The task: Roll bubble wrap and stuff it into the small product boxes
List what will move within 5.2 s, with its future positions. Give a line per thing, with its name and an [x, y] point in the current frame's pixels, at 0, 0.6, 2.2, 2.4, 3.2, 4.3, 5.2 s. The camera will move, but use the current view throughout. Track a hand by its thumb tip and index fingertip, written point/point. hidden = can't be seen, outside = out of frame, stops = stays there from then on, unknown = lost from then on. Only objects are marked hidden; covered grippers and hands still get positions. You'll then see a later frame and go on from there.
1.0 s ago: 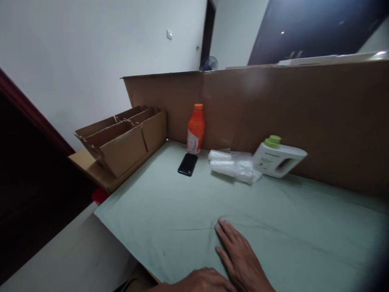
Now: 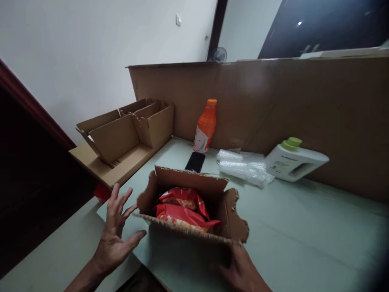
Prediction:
cardboard box with red snack packets: [168, 176] [239, 225] [250, 188] stops
bubble wrap strip: hidden hidden [336, 258] [329, 254] [313, 271] outside [236, 281]
left hand: [142, 222]/[134, 194] [201, 225]/[200, 225] [222, 201]/[213, 187] [215, 199]/[205, 179] [231, 276]/[236, 236] outside [214, 279]/[219, 252]

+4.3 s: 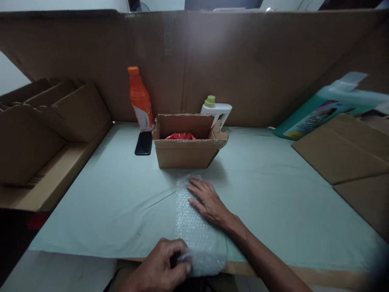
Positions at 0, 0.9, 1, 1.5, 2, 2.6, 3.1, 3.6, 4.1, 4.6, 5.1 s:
bubble wrap strip: [196, 227] [189, 216] [187, 218] [187, 213] [187, 212] [186, 211] [183, 212] [188, 220] [237, 140] [232, 160] [228, 175]
left hand: [187, 267]/[183, 271] [176, 223]/[176, 203] [176, 228]/[176, 207] [174, 223]/[177, 212] [174, 215]/[178, 204] [176, 205]/[175, 196] [177, 209]/[176, 204] [183, 223]/[183, 216] [169, 154]/[177, 154] [169, 154]/[178, 153] [173, 162]/[159, 144]
right hand: [190, 198]/[186, 186] [196, 263]/[188, 248] [197, 255]/[188, 250] [201, 244]/[194, 234] [198, 234]/[193, 222] [192, 219]/[189, 207] [191, 219]/[185, 208] [202, 220]/[200, 217] [251, 131]/[251, 127] [194, 125]/[202, 134] [210, 160]/[212, 147]

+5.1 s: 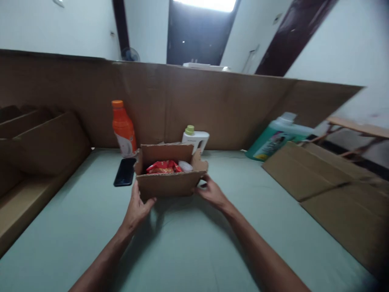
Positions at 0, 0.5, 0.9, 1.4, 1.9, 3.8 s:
cardboard box with red snack packets: [169, 174] [146, 205] [191, 211] [210, 200] [282, 175] hidden
left hand: [153, 193]/[138, 173] [124, 248]/[107, 224] [158, 238]/[145, 211] [190, 219]/[175, 197] [237, 225]/[237, 205] unknown
right hand: [190, 188]/[192, 173] [184, 228]/[183, 204] [222, 252]/[224, 215] [233, 233]/[245, 191] [281, 191]/[315, 188] [165, 229]/[157, 221]

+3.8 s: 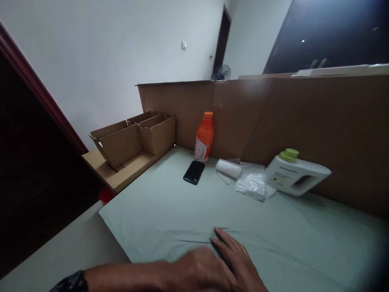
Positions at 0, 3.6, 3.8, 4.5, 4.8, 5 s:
cardboard box with clear and red snack bag: [158, 134] [226, 205] [237, 198] [245, 196] [246, 210] [244, 193]
bubble wrap strip: hidden [305, 224] [315, 234] [303, 229] stops
right hand: [222, 256]/[214, 239] [266, 243]/[259, 220] [300, 242]/[298, 223] [276, 241]/[278, 217] [271, 246]/[270, 233] [272, 231]/[273, 217]

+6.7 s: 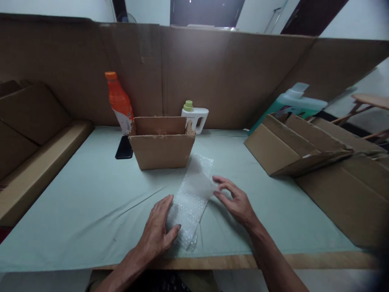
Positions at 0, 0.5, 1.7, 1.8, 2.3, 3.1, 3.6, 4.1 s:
bubble wrap strip: [192, 203] [183, 153] [183, 153] [183, 153] [183, 153] [191, 208] [192, 211] [193, 203]
thin translucent wrap sheet: [198, 191] [259, 280] [194, 201] [191, 186] [165, 116] stops
left hand: [174, 224]/[175, 198] [188, 283]/outside [179, 191]/[186, 189] [170, 176]/[177, 168] [157, 195]/[162, 187] [168, 238]/[180, 219] [172, 247]/[180, 222] [176, 223]/[178, 202]
right hand: [209, 184]/[211, 184] [263, 239]/[261, 238] [189, 196]/[178, 187] [184, 179]/[176, 177] [181, 100]/[183, 94] [209, 262]/[188, 246] [202, 236]/[195, 233] [197, 245]/[188, 232]

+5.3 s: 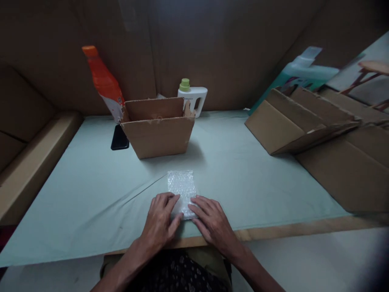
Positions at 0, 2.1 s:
bubble wrap strip: [182, 194] [123, 111]
left hand: [178, 214]/[181, 199] [134, 144]/[139, 130]
right hand: [198, 218]/[190, 209] [141, 121]/[135, 119]

